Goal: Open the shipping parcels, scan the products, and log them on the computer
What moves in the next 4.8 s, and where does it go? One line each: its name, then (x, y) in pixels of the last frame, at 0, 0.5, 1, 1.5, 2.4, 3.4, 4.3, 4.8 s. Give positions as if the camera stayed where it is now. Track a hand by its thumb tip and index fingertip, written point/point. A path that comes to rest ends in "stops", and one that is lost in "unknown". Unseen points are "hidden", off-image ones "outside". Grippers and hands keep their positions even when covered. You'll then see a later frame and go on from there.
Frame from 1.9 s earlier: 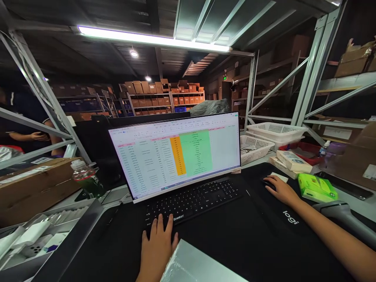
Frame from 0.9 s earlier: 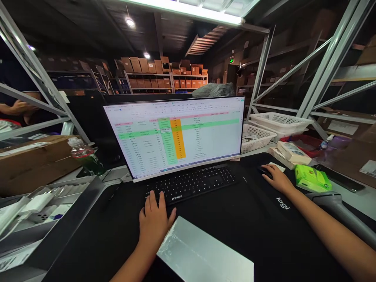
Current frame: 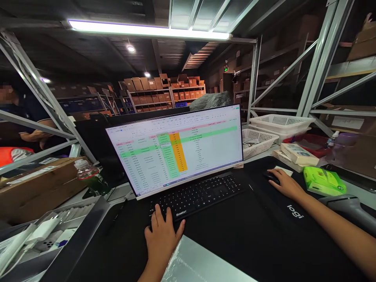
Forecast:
right hand: (270, 179)/(266, 171) (270, 179)/(267, 172) (250, 184)/(244, 173) (205, 197)/(203, 184) (237, 193)/(234, 183) (268, 180)/(264, 172) (271, 181)/(265, 173) (272, 181)/(266, 173)

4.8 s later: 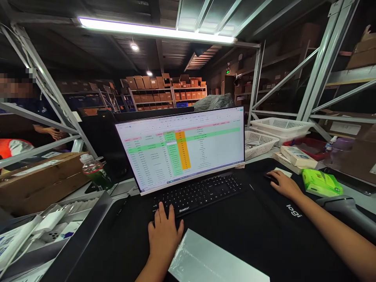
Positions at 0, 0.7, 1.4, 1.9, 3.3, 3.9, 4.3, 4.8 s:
left hand: (177, 219)/(170, 206) (177, 219)/(170, 205) (178, 221)/(169, 207) (176, 221)/(171, 209) (177, 221)/(172, 208) (179, 219)/(175, 205) stops

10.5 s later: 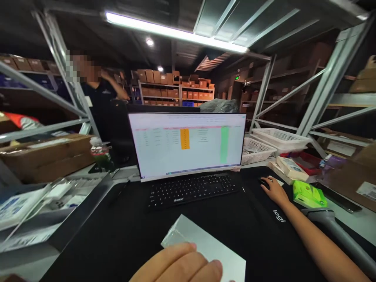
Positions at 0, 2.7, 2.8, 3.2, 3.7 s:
shrink-wrapped product box: (206, 251) (203, 258) (200, 251) (143, 242) (133, 238)

